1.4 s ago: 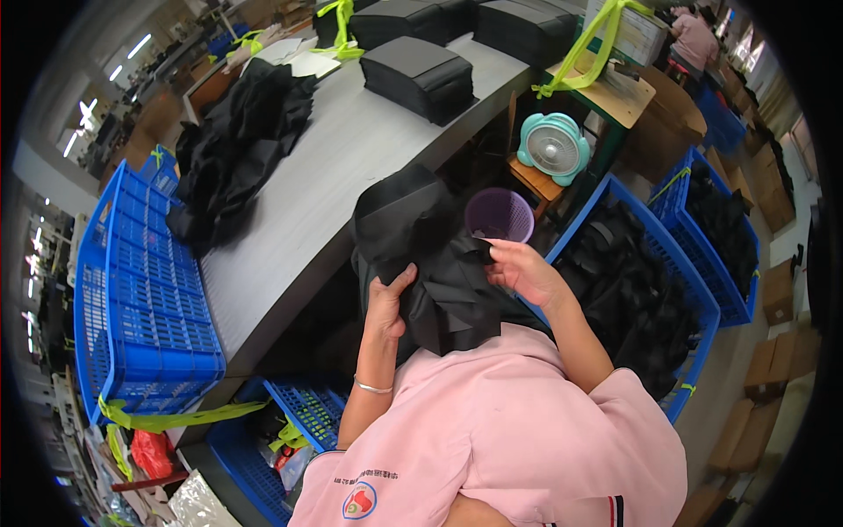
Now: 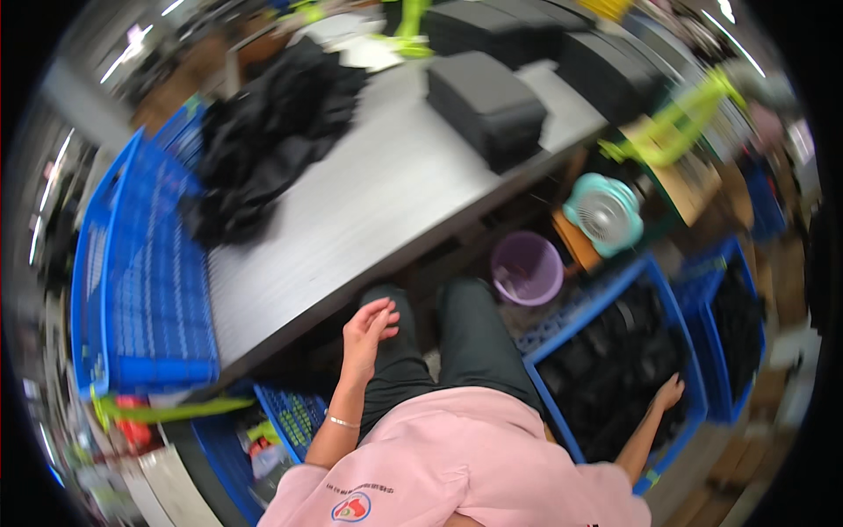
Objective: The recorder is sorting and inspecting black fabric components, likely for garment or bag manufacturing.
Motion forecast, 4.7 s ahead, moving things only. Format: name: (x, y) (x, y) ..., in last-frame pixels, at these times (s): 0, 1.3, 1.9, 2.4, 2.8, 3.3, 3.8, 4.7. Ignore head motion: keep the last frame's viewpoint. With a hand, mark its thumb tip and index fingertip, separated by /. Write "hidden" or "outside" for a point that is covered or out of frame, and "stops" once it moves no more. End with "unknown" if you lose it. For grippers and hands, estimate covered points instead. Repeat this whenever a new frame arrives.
black fabric pouch: hidden (292, 268) (345, 255) (427, 282) (448, 240) (440, 246) (364, 297) (419, 333)
left hand: (379, 313)/(381, 302) (286, 279)/(288, 267) (417, 338)/(409, 313) (417, 302)/(398, 262) (442, 316)/(410, 284) (426, 294)/(410, 272) (313, 230)/(331, 244) (391, 319)/(405, 304)
right hand: (669, 366)/(670, 373) (312, 299)/(300, 291) (369, 311)/(356, 279) (407, 269)/(387, 247) (436, 224)/(424, 221) (409, 254)/(410, 238) (396, 347)/(376, 335) (437, 293)/(442, 297)

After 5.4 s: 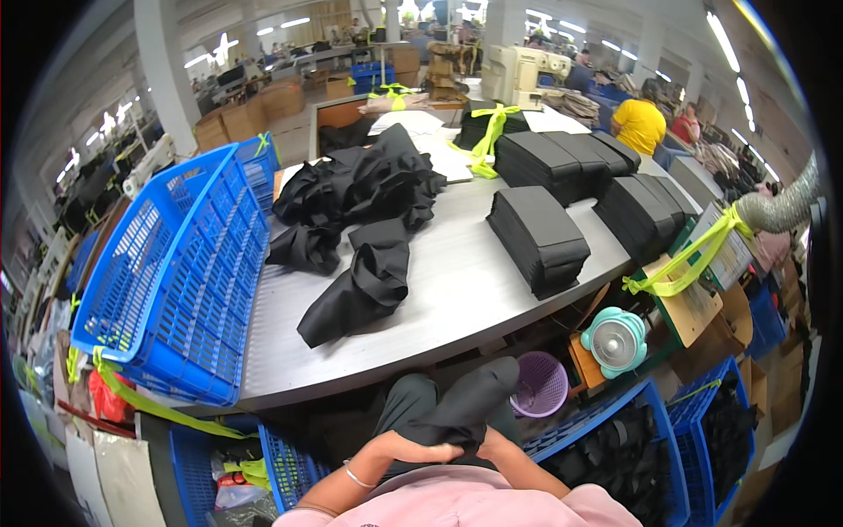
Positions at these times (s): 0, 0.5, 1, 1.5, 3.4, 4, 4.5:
black fabric pouch: (461, 408) (425, 380) (391, 402) (397, 410) (445, 299) (439, 294) (453, 287)
left hand: (451, 447)/(459, 437) (431, 374)/(430, 348) (393, 343)/(395, 327) (421, 388)/(416, 355) (421, 343)/(429, 334) (419, 337)/(408, 328) (429, 322)/(409, 299)
right hand: (436, 416)/(429, 419) (412, 464)/(413, 468) (442, 435)/(438, 433) (459, 401)/(453, 403) (504, 274)/(503, 274) (440, 346)/(450, 328) (429, 327)/(436, 324)

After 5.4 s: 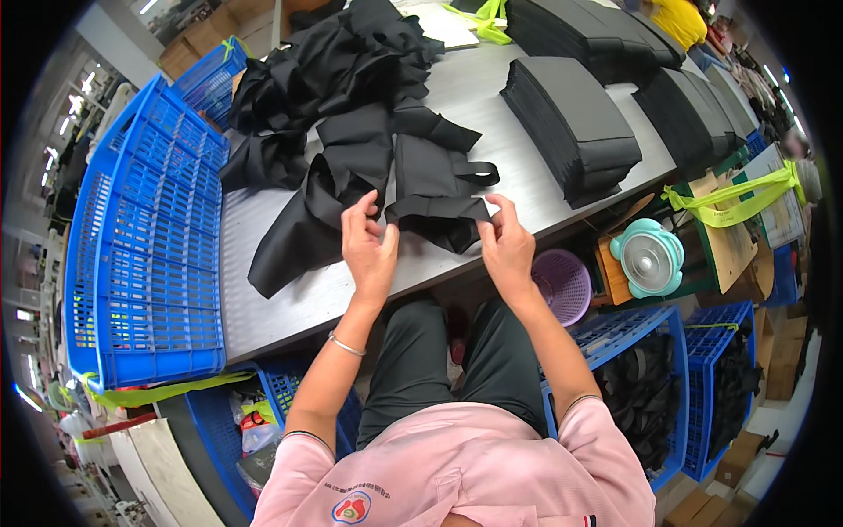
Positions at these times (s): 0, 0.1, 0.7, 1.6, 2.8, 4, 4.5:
black fabric pouch: (435, 178) (427, 178) (425, 198) (418, 200) (404, 220) (428, 212) (424, 255)
flat dark gray stiffener panel: (582, 100) (582, 100) (582, 100) (576, 102) (473, 342) (428, 254) (450, 292)
left hand: (388, 231)/(376, 196) (392, 231)/(379, 196) (395, 246)/(429, 208) (422, 229)/(406, 181) (486, 334)/(504, 321) (409, 270)/(423, 222) (456, 358)/(499, 337)
right hand: (478, 226)/(484, 201) (463, 231)/(476, 203) (458, 267)/(455, 243) (566, 132)/(580, 120) (522, 391)/(527, 382) (468, 320)/(464, 287) (452, 327)/(457, 328)

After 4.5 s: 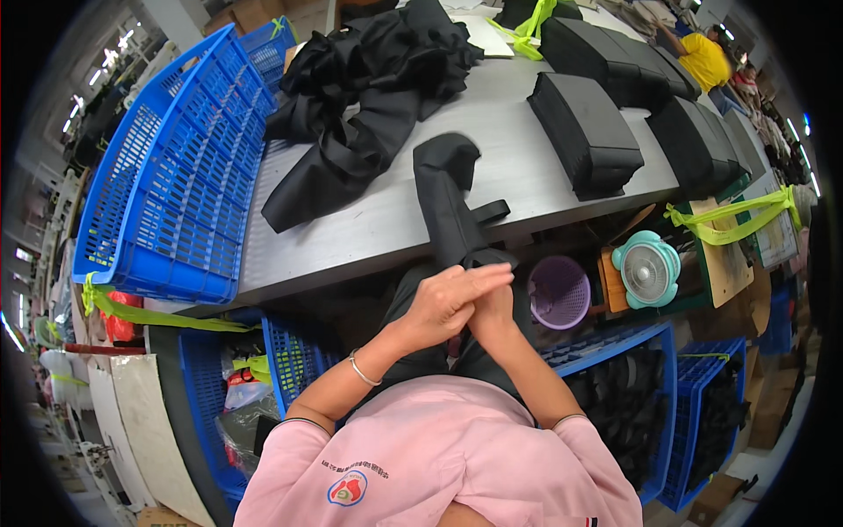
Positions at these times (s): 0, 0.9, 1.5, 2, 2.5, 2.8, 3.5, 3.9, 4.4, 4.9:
black fabric pouch: (450, 204) (503, 227) (494, 236) (485, 204) (468, 196) (473, 205) (477, 212) (470, 225) (441, 269) (485, 308)
flat dark gray stiffener panel: (469, 238) (499, 305) hidden hidden hidden hidden hidden hidden hidden hidden
left hand: (467, 302)/(508, 281) (469, 295)/(483, 259) (464, 308)/(481, 270) (416, 276)/(420, 255) (434, 277)/(442, 277) (438, 283)/(445, 282) (454, 287)/(453, 300) (447, 310)/(454, 305) (409, 263)/(425, 259) (483, 273)/(495, 273)
right hand: (461, 288)/(466, 290) (525, 262)/(509, 243) (513, 267)/(497, 252) (474, 250)/(477, 232) (425, 267)/(442, 257) (455, 280)/(456, 266) (442, 265)/(452, 257) (443, 281)/(446, 271) (453, 348)/(446, 340) (554, 300)/(548, 301)

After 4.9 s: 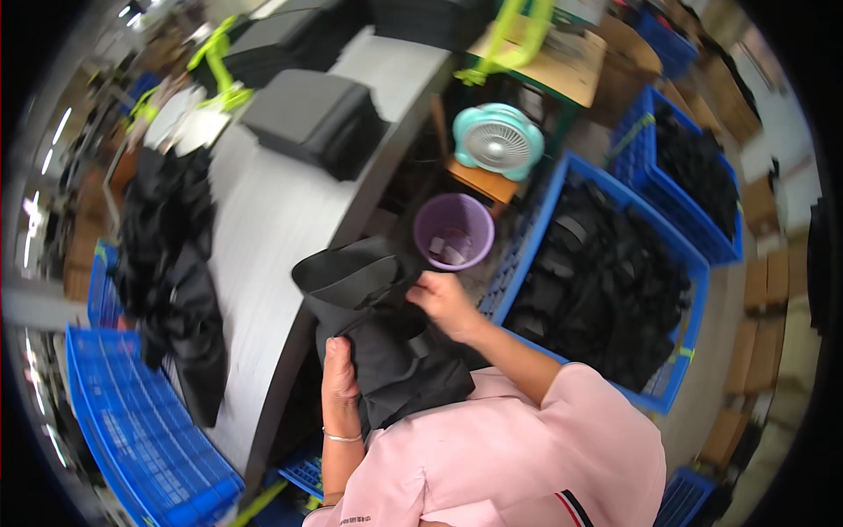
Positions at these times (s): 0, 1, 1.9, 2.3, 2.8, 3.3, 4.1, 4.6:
black fabric pouch: (382, 332) (601, 237) (559, 305) (674, 294) hidden hidden hidden hidden
black fabric pouch: (195, 356) (195, 356) (195, 356) (195, 356) (195, 356) (196, 376) (308, 332) (257, 349)
left hand: (333, 331)/(351, 310) (388, 325)/(380, 312) (429, 266)/(431, 265) (380, 317)/(380, 309) (240, 361)/(235, 359) (211, 343)/(204, 348) (393, 397)/(393, 392) (211, 328)/(220, 325)
right hand: (404, 292)/(403, 295) (636, 238)/(645, 213) (602, 282)/(601, 271) (713, 274)/(725, 271) (487, 319)/(473, 302) (342, 364)/(320, 359) (293, 334)/(288, 329) (296, 388)/(298, 385)

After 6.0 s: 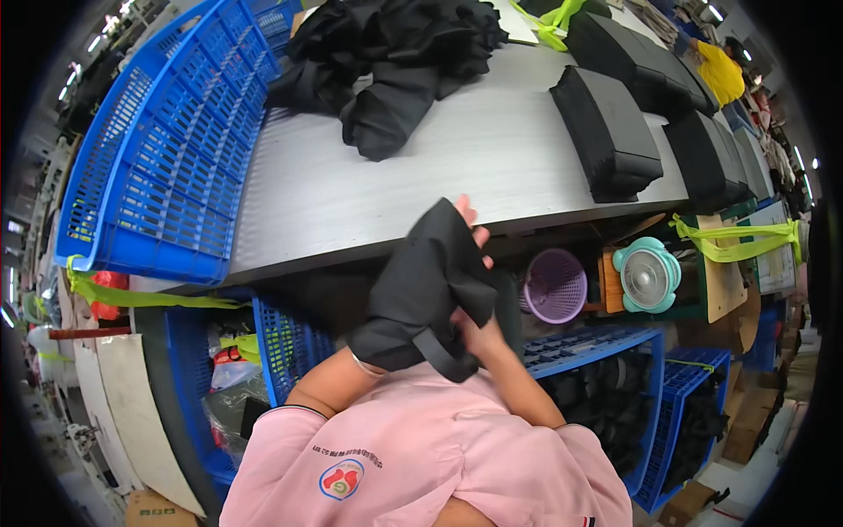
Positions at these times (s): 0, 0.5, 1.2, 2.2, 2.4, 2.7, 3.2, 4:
black fabric pouch: (428, 290) (412, 295) (447, 282) (456, 178) (472, 178) (480, 185) (468, 158) (470, 160)
flat dark gray stiffener panel: (622, 117) (622, 117) (622, 117) (622, 117) (622, 117) (622, 117) (622, 117) (593, 152)
left hand: (473, 241)/(487, 215) (460, 263)/(467, 232) (421, 277)/(456, 264) (415, 182)/(424, 180) (424, 179)/(448, 182) (425, 179)/(454, 179) (415, 182)/(421, 156) (476, 248)/(494, 241)
right hand: (459, 289)/(448, 295) (499, 291)/(496, 302) (508, 257)/(514, 237) (493, 207)/(472, 201) (513, 198)/(483, 192) (525, 197)/(496, 185) (513, 199)/(525, 178) (585, 188)/(592, 197)

